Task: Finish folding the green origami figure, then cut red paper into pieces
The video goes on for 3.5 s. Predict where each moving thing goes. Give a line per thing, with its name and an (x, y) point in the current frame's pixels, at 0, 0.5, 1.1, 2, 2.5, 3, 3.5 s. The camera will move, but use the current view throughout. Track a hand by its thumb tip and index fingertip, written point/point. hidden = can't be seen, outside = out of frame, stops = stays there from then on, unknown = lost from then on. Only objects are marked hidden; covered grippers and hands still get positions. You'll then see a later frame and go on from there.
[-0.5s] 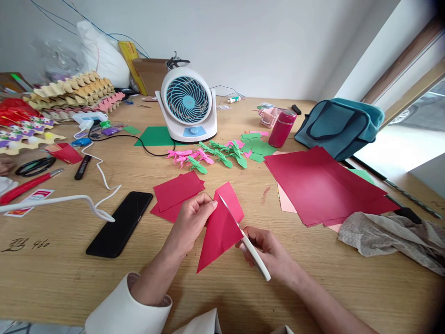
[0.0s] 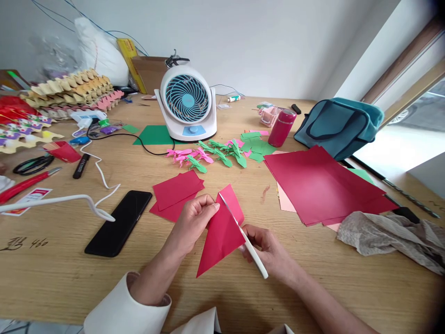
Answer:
white-handled scissors: (244, 237) (244, 237) (244, 236) (279, 195) (303, 200) (312, 206) (312, 206)
folded red paper triangle: (220, 234) (220, 236) (219, 236) (221, 221) (228, 216) (237, 204) (231, 203)
small red paper strip: (233, 203) (233, 203) (240, 211) (250, 222) stops
left hand: (221, 204)/(211, 216) (222, 205)/(211, 217) (222, 205)/(211, 216) (220, 199)/(213, 209) (222, 199)/(214, 204) (229, 204)/(220, 204) (235, 211)/(224, 217)
right hand: (233, 245)/(242, 251) (234, 246)/(244, 252) (234, 243)/(246, 252) (279, 205)/(286, 211) (305, 202)/(311, 204) (244, 223)/(248, 233) (244, 227)/(251, 240)

